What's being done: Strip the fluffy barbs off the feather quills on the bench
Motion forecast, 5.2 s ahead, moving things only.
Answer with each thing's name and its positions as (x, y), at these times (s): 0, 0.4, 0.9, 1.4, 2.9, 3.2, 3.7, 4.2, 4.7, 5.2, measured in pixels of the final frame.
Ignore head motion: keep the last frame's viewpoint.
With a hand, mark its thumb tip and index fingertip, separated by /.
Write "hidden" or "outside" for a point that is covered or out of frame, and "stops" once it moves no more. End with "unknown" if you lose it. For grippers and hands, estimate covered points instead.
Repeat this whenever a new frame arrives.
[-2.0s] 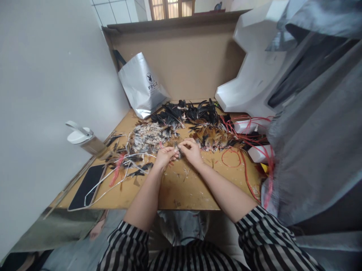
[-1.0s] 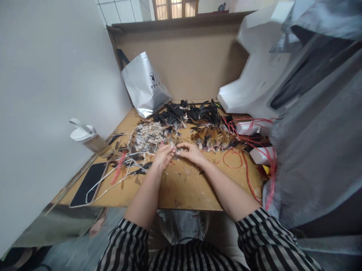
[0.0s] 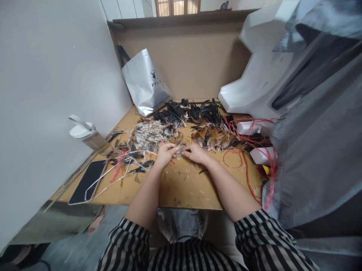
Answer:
right hand: (183, 153)/(184, 156) (183, 151)/(184, 154) (183, 150)/(184, 153) (183, 144)/(184, 144) (181, 146)/(183, 148) (182, 145)/(183, 144) (182, 145)/(183, 141) (184, 143)/(184, 145) (190, 137)/(190, 140) (186, 140)/(186, 141)

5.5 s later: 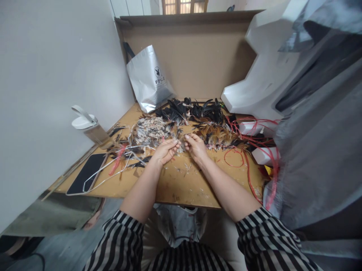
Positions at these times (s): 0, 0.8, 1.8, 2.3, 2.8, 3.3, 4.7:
bunch of brown feathers: (176, 136) (178, 137) (180, 139) (180, 140) (177, 137) (177, 138) (157, 134)
left hand: (178, 142)/(179, 142) (181, 143)/(182, 143) (185, 146)/(185, 149) (184, 147)/(184, 149) (180, 144)/(181, 143) (179, 144)/(181, 143) (156, 136)/(156, 135)
right hand: (186, 136)/(187, 138) (183, 139)/(184, 140) (182, 141)/(184, 146) (181, 141)/(183, 146) (180, 142)/(180, 141) (180, 146)/(179, 144) (187, 150)/(186, 152)

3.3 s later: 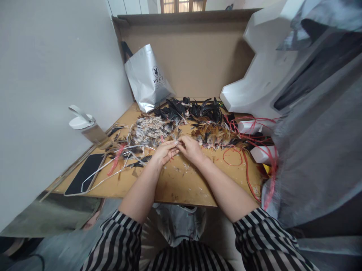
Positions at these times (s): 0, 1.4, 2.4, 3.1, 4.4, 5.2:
bunch of brown feathers: (175, 138) (156, 134) (158, 129) (150, 129) (157, 131) (159, 132)
left hand: (178, 144)/(179, 142) (154, 136)/(154, 135) (158, 133)/(157, 132) (150, 132)/(151, 132) (159, 135)/(158, 134) (160, 136)/(160, 134)
right hand: (179, 145)/(177, 143) (185, 149)/(185, 151) unknown

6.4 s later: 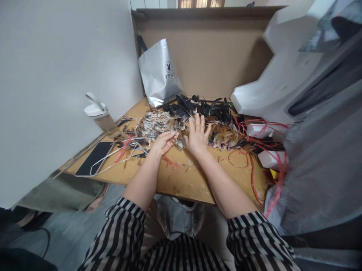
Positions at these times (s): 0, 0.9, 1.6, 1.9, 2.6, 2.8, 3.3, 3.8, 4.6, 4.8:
bunch of brown feathers: (176, 131) (178, 129) (179, 129) (180, 129) (181, 131) (181, 131) (173, 127) (169, 127) (179, 130) (180, 130)
left hand: (176, 134)/(176, 134) (180, 135)/(180, 136) (178, 134)/(179, 134) (180, 135)/(180, 135) (184, 139)/(184, 141) (184, 140)/(184, 141) (176, 132)/(177, 134) (175, 131)/(175, 132) (182, 137)/(183, 138) (184, 138)/(184, 140)
right hand: (187, 135)/(189, 120) (183, 137)/(181, 134) (182, 135)/(183, 135) (183, 134)/(183, 135) (183, 134)/(186, 139) (182, 134)/(186, 139) (181, 146)/(183, 148) (185, 135)/(186, 137) stops

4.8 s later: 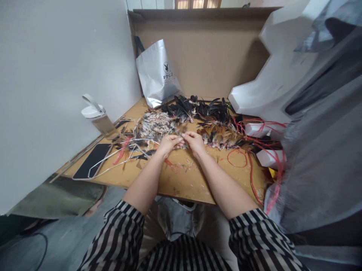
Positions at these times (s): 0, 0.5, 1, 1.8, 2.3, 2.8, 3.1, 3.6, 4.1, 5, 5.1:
bunch of brown feathers: (179, 131) (178, 130) (165, 126) (177, 131) (178, 130) (176, 131) (173, 127) (174, 126) (171, 127) (169, 125) (168, 126)
left hand: (183, 139)/(183, 140) (179, 135)/(179, 137) (168, 129)/(168, 131) (178, 136)/(179, 135) (180, 136)/(180, 137) (179, 136)/(179, 138) (175, 134)/(175, 135) (175, 134)/(175, 135) (173, 132)/(174, 135) (172, 130)/(173, 132) (170, 131)/(171, 133)
right hand: (183, 134)/(183, 136) (183, 134)/(183, 136) (171, 146)/(173, 147) (181, 135)/(180, 135) (182, 134)/(181, 135) (181, 138)/(182, 127) (175, 143)/(181, 125) (177, 143)/(183, 129) (182, 141)/(186, 141) (178, 141)/(180, 142) (175, 144)/(178, 145)

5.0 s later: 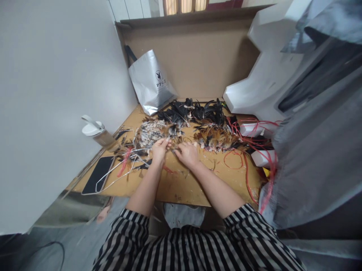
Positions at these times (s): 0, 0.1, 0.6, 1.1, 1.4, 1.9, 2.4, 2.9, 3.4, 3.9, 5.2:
bunch of brown feathers: (166, 135) (165, 136) (165, 139) (171, 142) (169, 141) (171, 142) (170, 142) (173, 142) stops
left hand: (169, 140)/(170, 141) (168, 141)/(168, 142) (167, 145)/(168, 146) (173, 149)/(173, 148) (171, 149)/(171, 148) (171, 149)/(171, 149) (171, 150)/(170, 150) (173, 150)/(174, 150) (175, 150)/(177, 150) (173, 149)/(174, 149) (175, 150)/(176, 153)

